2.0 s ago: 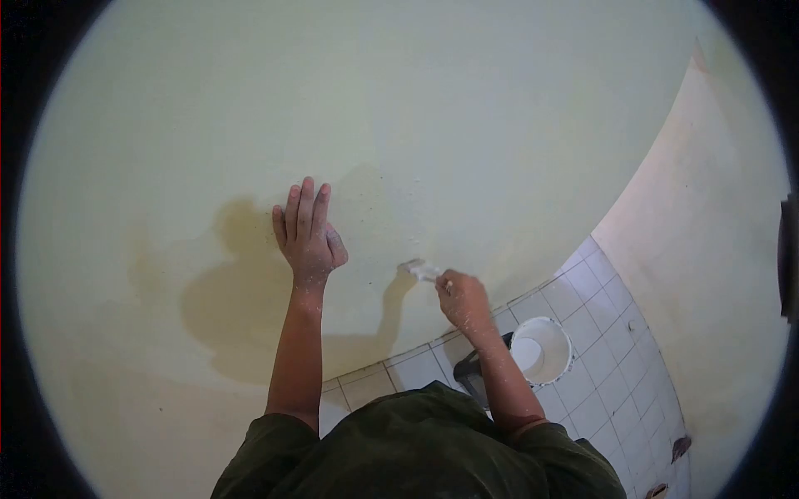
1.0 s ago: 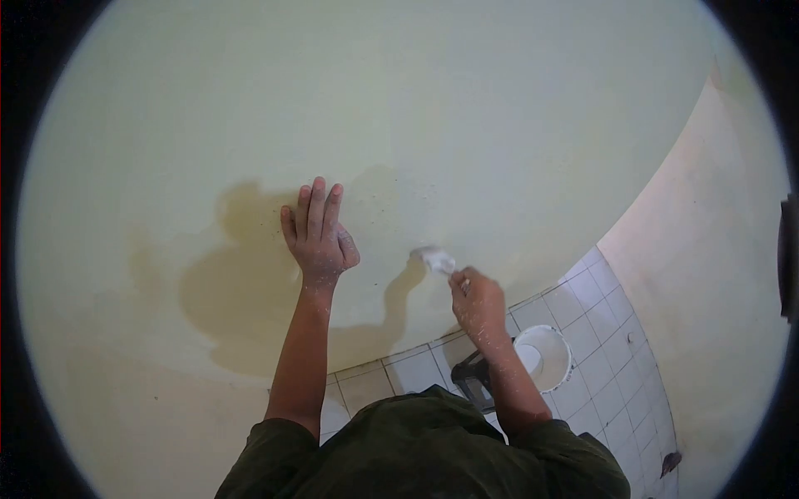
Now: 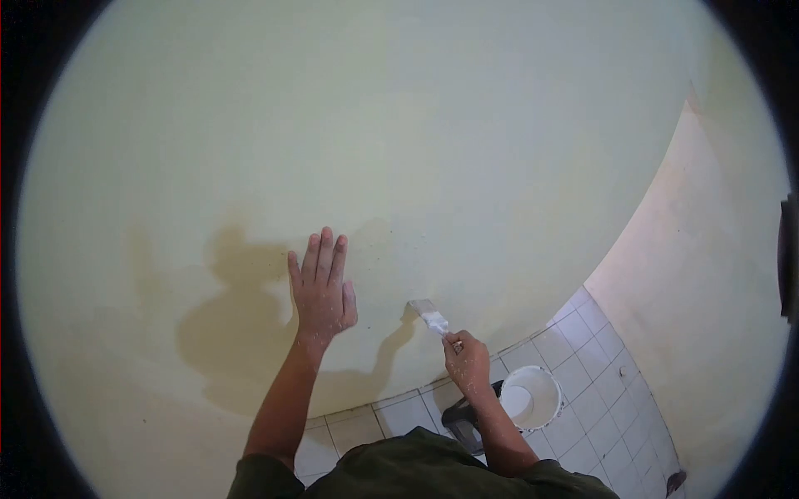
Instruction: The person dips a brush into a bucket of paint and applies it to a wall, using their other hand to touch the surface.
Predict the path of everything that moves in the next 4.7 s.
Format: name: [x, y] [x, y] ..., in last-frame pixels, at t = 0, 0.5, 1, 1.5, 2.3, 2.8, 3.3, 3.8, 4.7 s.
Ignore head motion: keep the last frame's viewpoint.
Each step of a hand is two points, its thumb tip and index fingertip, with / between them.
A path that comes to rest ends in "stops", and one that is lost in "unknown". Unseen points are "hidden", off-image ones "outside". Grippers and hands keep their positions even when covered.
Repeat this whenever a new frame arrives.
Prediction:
white paintbrush: [433, 319] [489, 62] [442, 156] [417, 310] [436, 70] [427, 312] [463, 217] [440, 267] [471, 227]
left hand: [342, 281]/[338, 238] [348, 295]/[351, 240] [333, 295]/[349, 245] [349, 311]/[360, 267] [355, 307]/[382, 268] [353, 316]/[379, 308] [349, 319]/[373, 315] [344, 320]/[369, 322] [365, 312]/[382, 304]
right hand: [445, 335]/[452, 338] [514, 111]/[524, 109] [452, 213]/[460, 226] [434, 331]/[445, 330] [454, 128]/[471, 142] [428, 336]/[436, 342] [466, 254]/[475, 258] [436, 300]/[441, 313] [463, 271]/[467, 276]

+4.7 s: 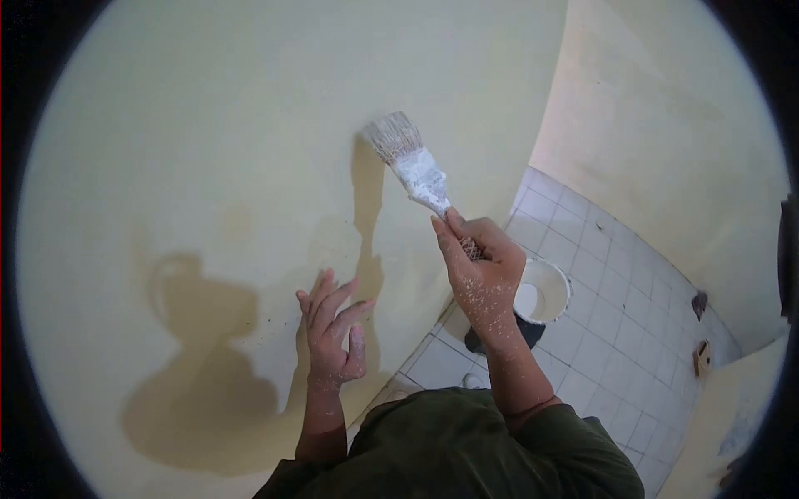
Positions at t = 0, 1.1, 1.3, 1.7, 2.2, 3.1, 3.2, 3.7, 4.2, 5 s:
white paintbrush: [419, 173] [430, 292] [429, 312] [433, 298] [403, 228] [422, 298] [412, 270] [408, 289] [404, 254] [423, 294]
left hand: [357, 322]/[368, 302] [484, 355]/[481, 328] [480, 358]/[480, 333] [469, 358]/[470, 333] [388, 356]/[395, 329] [354, 338]/[380, 324] [353, 333]/[378, 317] [351, 328]/[372, 300] [355, 326]/[373, 314] [359, 323]/[372, 315]
right hand: [437, 227]/[442, 228] [450, 308]/[446, 314] [450, 322]/[446, 332] [445, 311]/[446, 317] [424, 251]/[429, 261] [429, 308]/[444, 324] [419, 290]/[436, 309] [413, 301]/[427, 316] [417, 270]/[435, 288] [429, 298]/[446, 316]

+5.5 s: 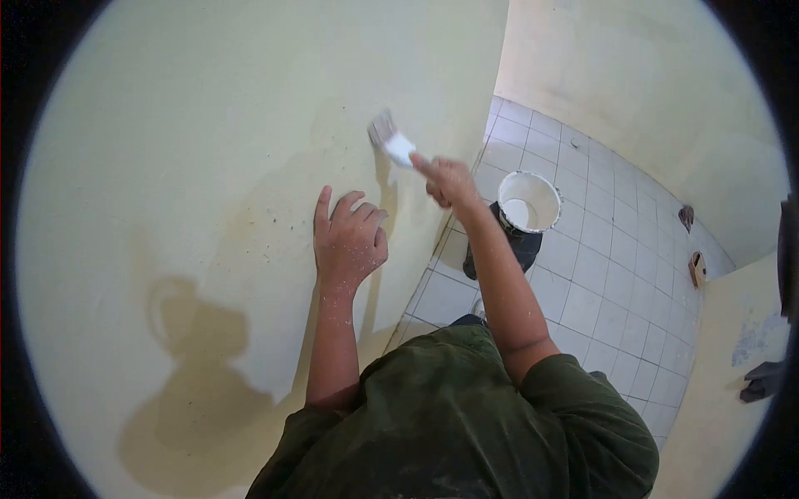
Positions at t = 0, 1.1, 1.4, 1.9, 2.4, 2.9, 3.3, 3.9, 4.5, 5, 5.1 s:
white paintbrush: [399, 148] [417, 225] [416, 184] [410, 209] [410, 153] [411, 220] [414, 189] [412, 225] [402, 112] [381, 109] [390, 147]
right hand: [412, 157]/[432, 184] [425, 226]/[440, 241] [427, 191]/[443, 206] [420, 213]/[431, 234] [425, 162]/[445, 187] [420, 224]/[434, 240] [425, 192]/[441, 211] [422, 228]/[436, 243] [419, 116]/[446, 140] [401, 120]/[425, 145] [406, 156]/[425, 177]

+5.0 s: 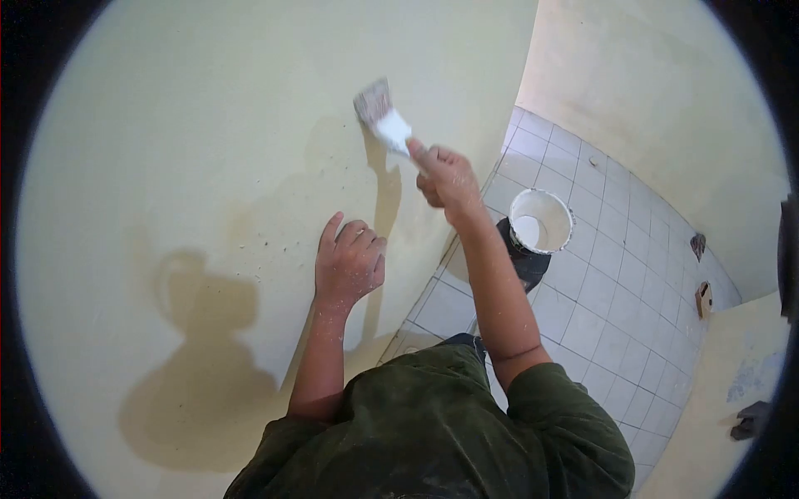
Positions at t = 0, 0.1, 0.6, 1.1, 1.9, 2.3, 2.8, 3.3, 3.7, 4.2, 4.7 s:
white paintbrush: [392, 130] [400, 167] [425, 245] [414, 191] [417, 208] [455, 229] [514, 271] [542, 251] [556, 230] [542, 235] [541, 233]
left hand: [371, 254]/[380, 245] [372, 253]/[379, 243] [371, 253]/[380, 243] [372, 251]/[379, 242] [370, 252]/[379, 243] [372, 255]/[380, 248] [434, 263]/[448, 250] [510, 244]/[516, 235] [546, 238]/[551, 230] [555, 241]/[557, 233] unknown
right hand: [413, 143]/[435, 171] [416, 178]/[434, 202] [431, 249]/[444, 264] [427, 202]/[442, 225] [428, 219]/[439, 241] [469, 248]/[474, 261] [519, 286]/[518, 290] [547, 260]/[544, 267] [560, 237]/[556, 242] [547, 232]/[547, 236] [543, 232]/[543, 233]

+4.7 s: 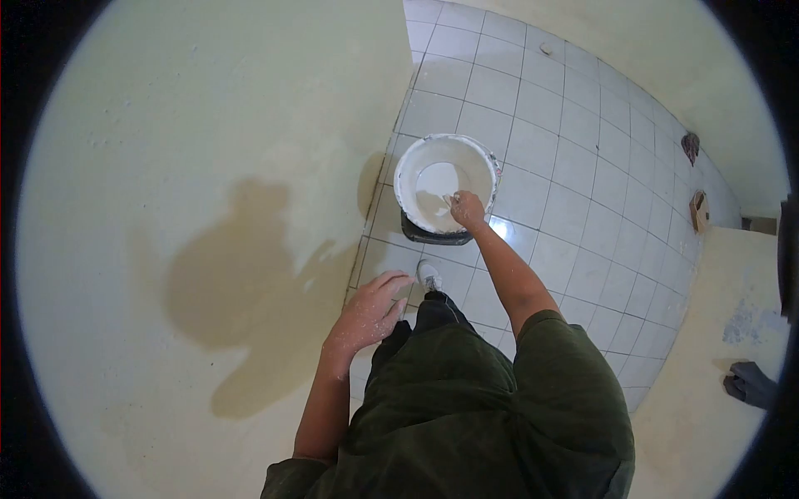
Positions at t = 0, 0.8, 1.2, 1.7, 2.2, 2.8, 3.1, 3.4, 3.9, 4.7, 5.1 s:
white paintbrush: [449, 200] [441, 200] [438, 201] [449, 207] [452, 208] [447, 213] [444, 209] [438, 205] [436, 202] [457, 216] [462, 227]
right hand: [451, 198]/[454, 198] [442, 199]/[445, 202] [439, 201]/[442, 203] [465, 217]/[459, 220] [462, 226]/[458, 228] [459, 224]/[458, 226] [452, 208]/[451, 210] [443, 200]/[440, 206] [442, 195]/[439, 202] [469, 244]/[473, 243] [473, 252]/[476, 248]

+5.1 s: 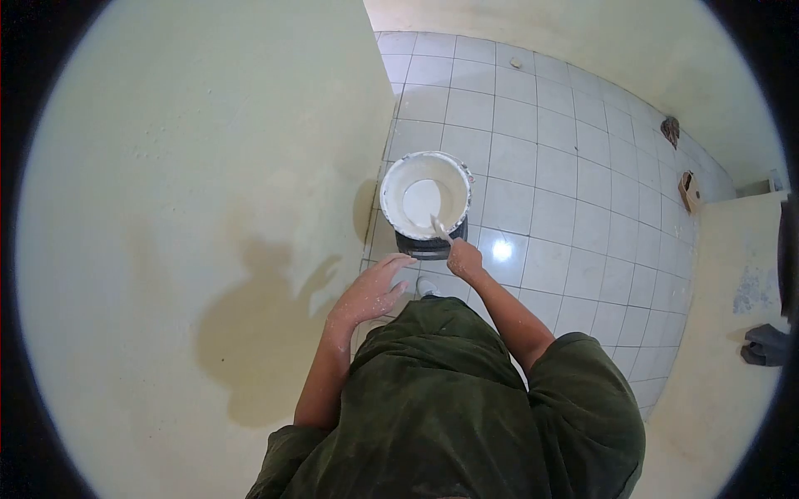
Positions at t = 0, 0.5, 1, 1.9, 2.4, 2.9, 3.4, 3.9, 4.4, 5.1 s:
white paintbrush: [441, 230] [439, 234] [444, 230] [438, 246] [382, 357] [241, 376] [260, 325] [215, 337] [235, 314] [228, 332]
left hand: [404, 285]/[412, 261] [405, 303]/[409, 278] [413, 314]/[419, 288] [383, 392]/[382, 368] [377, 461]/[368, 446] [321, 466]/[307, 454] [263, 445]/[250, 429] [238, 413]/[227, 395] [224, 410]/[215, 387] [208, 419]/[184, 403]
right hand: [453, 251]/[456, 248] [450, 257]/[454, 260] [452, 244]/[448, 251] [434, 295]/[428, 281] [396, 368]/[402, 372] [260, 387]/[286, 388] [269, 334]/[292, 334] [228, 350]/[247, 343] [247, 331]/[262, 328] [240, 347]/[268, 344]

